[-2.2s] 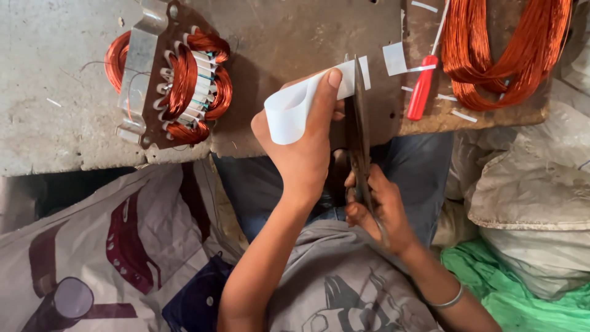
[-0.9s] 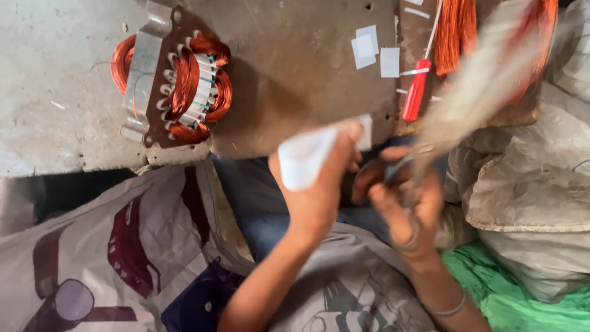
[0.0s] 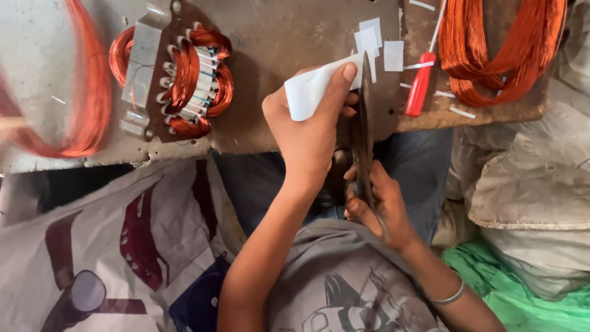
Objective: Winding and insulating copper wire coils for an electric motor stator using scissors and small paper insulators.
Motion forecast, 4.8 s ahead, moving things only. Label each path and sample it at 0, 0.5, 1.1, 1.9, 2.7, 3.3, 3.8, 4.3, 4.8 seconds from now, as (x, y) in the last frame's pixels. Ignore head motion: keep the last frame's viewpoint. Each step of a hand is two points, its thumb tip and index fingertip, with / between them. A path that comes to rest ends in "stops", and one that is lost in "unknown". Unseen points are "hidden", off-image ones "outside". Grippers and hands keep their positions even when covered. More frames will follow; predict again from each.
large metal scissors: (363, 148) (361, 144) (360, 144) (490, 141) (364, 142) (362, 144) (475, 144) (483, 132) (370, 150)
white insulation paper strip: (318, 86) (318, 83) (318, 75) (346, 178) (323, 73) (322, 72) (359, 159) (371, 123) (346, 79)
left hand: (346, 69)/(345, 66) (347, 64)/(345, 62) (345, 59)/(344, 59) (379, 170)/(379, 164) (342, 62)/(340, 64) (342, 59)/(340, 62) (375, 153)/(375, 150) (358, 125)/(362, 121) (341, 75)/(341, 72)
right hand: (347, 201)/(348, 177) (343, 196)/(352, 182) (341, 194)/(354, 188) (396, 178)/(431, 150) (349, 203)/(350, 173) (343, 196)/(354, 186) (387, 188)/(406, 157) (398, 176)/(428, 147) (355, 209)/(356, 180)

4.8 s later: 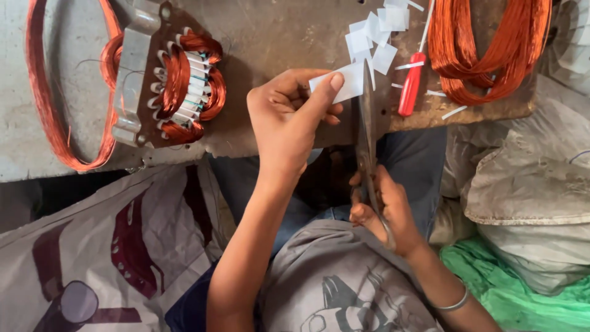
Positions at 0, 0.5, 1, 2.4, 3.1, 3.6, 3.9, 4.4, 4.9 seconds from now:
large metal scissors: (367, 152) (367, 148) (460, 145) (363, 147) (361, 148) (361, 146) (482, 154) (495, 134) (367, 175)
white insulation paper strip: (341, 83) (337, 80) (360, 146) (343, 75) (338, 68) (339, 69) (378, 176) (390, 168) (346, 67)
left hand: (336, 79)/(336, 76) (337, 74)/(338, 72) (355, 141)/(357, 136) (348, 72)/(346, 61) (348, 63)/(346, 56) (347, 70)/(346, 63) (379, 172)/(383, 162) (372, 171)/(375, 164) (332, 70)/(333, 65)
right hand: (354, 211)/(355, 182) (349, 202)/(359, 188) (385, 198)/(394, 166) (345, 203)/(352, 179) (342, 199)/(356, 187) (344, 197)/(358, 185) (396, 186)/(426, 157) (408, 172)/(439, 150) (357, 223)/(358, 187)

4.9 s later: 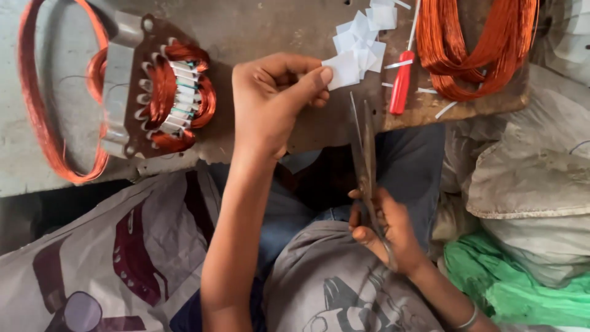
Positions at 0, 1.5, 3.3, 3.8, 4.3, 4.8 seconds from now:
large metal scissors: (365, 177) (361, 157) (435, 176) (435, 174) (463, 180) (458, 175)
white insulation paper strip: (340, 71) (329, 75) hidden hidden hidden hidden
pile of small white paper squares: (361, 43) (361, 43) (371, 53) (376, 18) (355, 49) (355, 49)
left hand: (327, 74)/(327, 70) (324, 79)/(317, 75) outside (365, 50)/(375, 10) (392, 0)/outside outside
right hand: (356, 226)/(357, 189) (343, 204)/(353, 195) (410, 214)/(408, 195) (408, 212)/(408, 194) (429, 213)/(430, 193) (430, 209)/(427, 192)

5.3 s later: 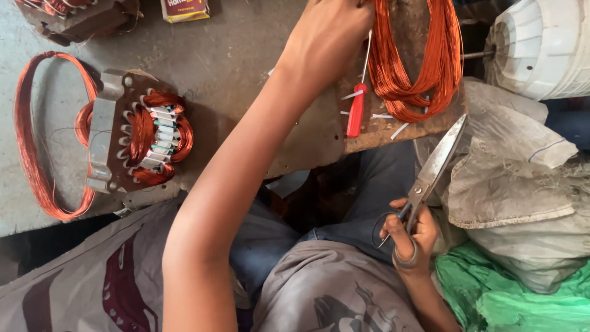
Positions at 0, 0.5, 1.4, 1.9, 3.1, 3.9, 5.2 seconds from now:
large metal scissors: (421, 187) (423, 187) (342, 53) (346, 69) stops
thin copper wire coil loop: (55, 135) (55, 135) (55, 135) (64, 138) (359, 258) (383, 241) (442, 42)
pile of small white paper squares: (299, 92) (299, 92) (284, 73) (284, 109) stops
right hand: (391, 218)/(395, 205) (392, 218)/(397, 205) (353, 106)/(346, 84) (366, 177)/(364, 166) (394, 256)/(381, 270) (427, 251)/(412, 268) (401, 89)/(410, 57)

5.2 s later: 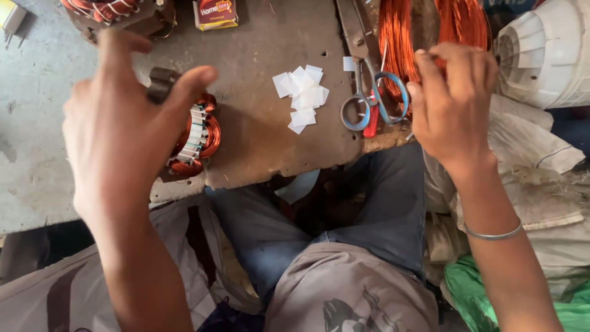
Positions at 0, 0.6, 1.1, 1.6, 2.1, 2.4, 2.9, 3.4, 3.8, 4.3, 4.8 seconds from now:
motor stator with copper windings: (182, 129) (172, 138) (178, 126) (188, 115) (260, 155) (269, 150) (283, 143) (258, 140) (235, 144) (278, 136) (284, 134)
red-handled screwdriver: (375, 95) (375, 95) (381, 106) (400, 165) (397, 186) (413, 210) (390, 84) (373, 52) (333, 73) (379, 208) (311, 183)
left hand: (207, 74)/(138, 45) (179, 106)/(118, 70) (194, 133)/(115, 79) (253, 161)/(219, 149) (282, 122)/(229, 111) (344, 156)/(293, 102) (333, 146)/(272, 108) (313, 142)/(257, 101) (275, 124)/(220, 100) (284, 123)/(239, 99) (301, 128)/(249, 85)
right hand: (412, 86)/(421, 55) (370, 136)/(381, 119) (375, 133)/(384, 120) (409, 203)/(405, 186) (408, 211)/(391, 212) (421, 228)/(404, 220) (380, 101)/(402, 88) (344, 79)/(362, 80) (306, 117)/(332, 121) (387, 210)/(369, 204) (321, 203)/(317, 179)

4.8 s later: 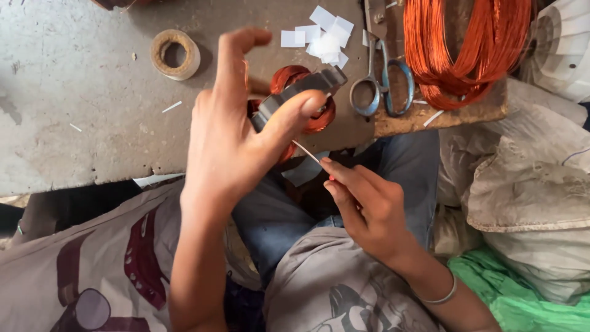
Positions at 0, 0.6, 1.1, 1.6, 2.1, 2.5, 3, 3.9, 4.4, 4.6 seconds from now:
motor stator with copper windings: (293, 103) (282, 110) (278, 109) (282, 109) (268, 94) (282, 94) stops
red-handled screwdriver: (318, 161) (329, 179) (337, 172) (312, 161) (287, 145) (294, 147) (348, 179) (336, 158) (341, 159) (342, 155)
left hand: (313, 96)/(257, 44) (294, 119)/(267, 76) (284, 121)/(269, 85) (290, 113)/(262, 78) (243, 59)/(245, 65) (271, 74)/(261, 72) (279, 42)/(254, 70) (286, 36)/(249, 69) stops
right hand: (328, 183)/(325, 158) (341, 174)/(322, 175) (347, 163)/(328, 169) (307, 167)/(304, 150) (279, 198)/(302, 186) (294, 175)/(327, 197) (372, 226)/(406, 237) (357, 199)/(392, 203) (362, 202)/(397, 205) (364, 197)/(403, 199)

